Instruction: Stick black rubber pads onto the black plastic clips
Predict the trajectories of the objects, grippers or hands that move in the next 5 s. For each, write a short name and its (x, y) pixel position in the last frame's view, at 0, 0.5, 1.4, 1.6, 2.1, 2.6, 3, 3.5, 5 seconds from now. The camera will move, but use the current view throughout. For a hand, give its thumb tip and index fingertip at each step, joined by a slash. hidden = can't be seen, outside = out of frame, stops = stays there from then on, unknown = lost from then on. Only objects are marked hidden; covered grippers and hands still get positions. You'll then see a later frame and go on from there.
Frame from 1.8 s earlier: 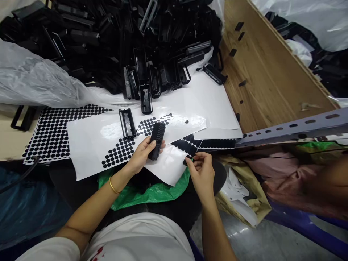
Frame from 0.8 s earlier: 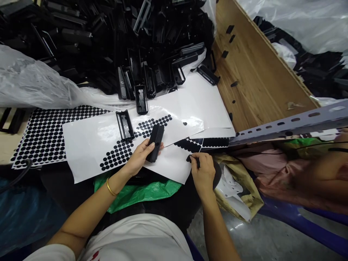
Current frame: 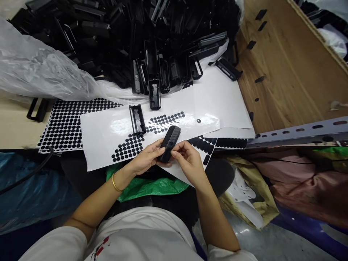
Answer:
black plastic clip: (169, 144) (169, 144) (166, 143) (162, 154) hidden hidden hidden hidden hidden
black plastic clip: (138, 120) (138, 120) (138, 120) (138, 120) (140, 114) (158, 137) (158, 139) (161, 137) (167, 143)
oval black rubber pad: (207, 159) (207, 159) (207, 159) (207, 159) (207, 159) (207, 159) (207, 159) (207, 159) (167, 147)
left hand: (168, 147)/(173, 138) (167, 147)/(172, 137) (169, 153)/(169, 138) (162, 165)/(166, 150) (146, 119)/(142, 123) (158, 136)/(157, 140) (158, 138)/(157, 142) (160, 136)/(161, 138) (166, 147)/(169, 137)
right hand: (172, 150)/(174, 152) (170, 150)/(171, 152) (182, 145)/(182, 140) (184, 140)/(184, 137) (167, 130)/(166, 130) (163, 137)/(165, 141) (163, 139)/(164, 142) (209, 154)/(215, 155) (168, 149)/(169, 150)

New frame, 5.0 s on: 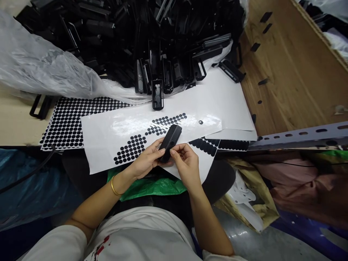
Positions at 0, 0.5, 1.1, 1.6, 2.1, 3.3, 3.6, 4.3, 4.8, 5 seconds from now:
black plastic clip: (158, 95) (158, 95) (158, 95) (158, 95) (156, 96) (162, 143) (160, 143) (151, 121) (152, 123) (153, 128)
left hand: (168, 148)/(172, 137) (171, 156)/(171, 136) (171, 156)/(171, 137) (158, 146)/(159, 142) (155, 104)/(156, 106) (160, 140)/(163, 138) (158, 136)/(158, 141) (149, 115)/(150, 121) (151, 117)/(150, 123) (153, 120)/(155, 126)
right hand: (171, 149)/(172, 150) (170, 148)/(170, 150) (171, 148)/(171, 151) (184, 142)/(185, 141) (167, 134)/(164, 132) (167, 141)/(167, 144) (170, 142)/(170, 143) (186, 176)/(180, 180) (178, 144)/(179, 141) (176, 145)/(177, 146)

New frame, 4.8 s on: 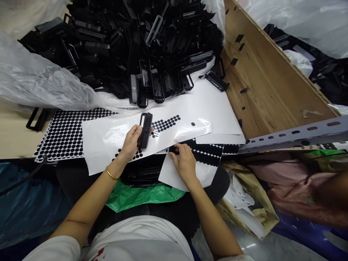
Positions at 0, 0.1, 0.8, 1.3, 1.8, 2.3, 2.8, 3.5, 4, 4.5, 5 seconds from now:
black plastic clip: (145, 130) (145, 135) (165, 143) (164, 139) (157, 159) (154, 162) (155, 162) (152, 159) hidden hidden hidden
black plastic clip: hidden hidden hidden hidden hidden hidden hidden hidden (148, 76) (156, 111) (158, 117)
black plastic clip: hidden hidden hidden hidden hidden hidden hidden hidden hidden (147, 105) (145, 115)
black plastic clip: hidden hidden hidden hidden hidden hidden hidden hidden hidden (141, 102) (133, 116)
black plastic clip: hidden hidden hidden hidden hidden hidden hidden hidden (161, 85) (167, 100) (168, 103)
left hand: (143, 124)/(143, 130) (145, 127)/(148, 133) (167, 133)/(167, 140) (167, 130)/(166, 137) (160, 147)/(162, 144) (159, 151)/(161, 147) (160, 150)/(160, 147) (158, 164)/(160, 156) (150, 95)/(145, 72) (145, 125)/(152, 119) (149, 135)/(147, 134)
right hand: (171, 150)/(172, 147) (170, 151)/(170, 151) (170, 152)/(171, 146) (172, 150)/(173, 152) (170, 147)/(172, 153) (165, 146)/(168, 152) (165, 146)/(167, 151) (170, 148)/(174, 144) (168, 151)/(169, 150) (163, 142)/(161, 144) (158, 134)/(159, 133)

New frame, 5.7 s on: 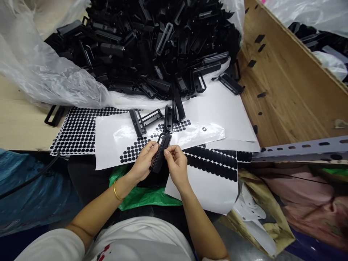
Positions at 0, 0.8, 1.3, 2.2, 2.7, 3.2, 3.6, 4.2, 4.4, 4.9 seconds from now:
black plastic clip: (161, 152) (169, 152) (166, 165) (162, 166) (159, 167) (159, 163) hidden hidden hidden hidden
black plastic clip: (168, 120) (168, 120) (168, 120) (168, 120) (168, 120) (168, 120) (169, 115) (162, 144) stops
left hand: (161, 144)/(158, 148) (171, 142)/(172, 146) (169, 153)/(171, 150) (167, 155)/(169, 151) (169, 158)/(166, 153) (164, 170)/(165, 162) (172, 121)/(167, 120) (162, 145)/(162, 145) stops
right hand: (165, 150)/(166, 154) (181, 158)/(181, 154) (180, 154)/(182, 158) (175, 152)/(178, 157) (171, 154)/(172, 157) (175, 152)/(178, 150) (164, 140)/(162, 139) (167, 145)/(167, 148) (167, 145)/(167, 148) (181, 146)/(181, 147)

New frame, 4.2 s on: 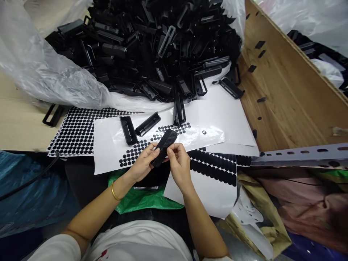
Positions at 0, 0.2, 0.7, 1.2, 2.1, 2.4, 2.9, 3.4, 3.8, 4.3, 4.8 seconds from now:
black plastic clip: (164, 148) (164, 149) (164, 151) (174, 145) (167, 150) (167, 150) (162, 157) hidden hidden hidden hidden
black plastic clip: (148, 124) (148, 124) (148, 124) (148, 124) (148, 124) (148, 124) (148, 124) (149, 119) (144, 129) (158, 144) (158, 145)
left hand: (163, 148)/(163, 148) (163, 150)/(164, 150) (164, 151)/(164, 151) (175, 142)/(175, 144) (168, 149)/(171, 143) (166, 154)/(169, 142) (162, 171)/(168, 151) (147, 123)/(148, 124) (146, 127)/(147, 129) (158, 141)/(159, 143) (159, 141)/(159, 144)
right hand: (168, 148)/(169, 152) (168, 148)/(168, 151) (182, 150)/(182, 151) (186, 160)/(185, 163) (168, 153)/(171, 158) (169, 153)/(171, 158) (178, 151)/(180, 151) (151, 146)/(150, 146) (151, 146)/(151, 148) (162, 143)/(162, 146) (162, 143)/(163, 147)

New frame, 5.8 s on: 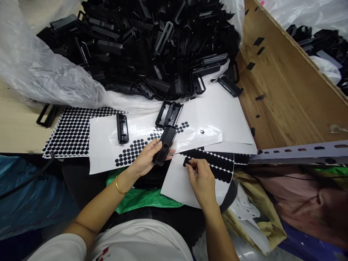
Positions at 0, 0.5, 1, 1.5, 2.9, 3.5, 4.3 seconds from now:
black plastic clip: (122, 128) (122, 128) (122, 128) (122, 128) (122, 128) (114, 117) (156, 151)
left hand: (165, 141)/(167, 143) (168, 142)/(171, 143) (167, 150)/(171, 143) (168, 150)/(171, 144) (133, 134)/(127, 129) (114, 123)/(114, 121) (157, 146)/(156, 152)
right hand: (189, 163)/(188, 164) (190, 160)/(188, 163) (170, 153)/(173, 158) (169, 152)/(171, 158) (165, 147)/(165, 150) (147, 143)/(147, 145) (161, 148)/(162, 152)

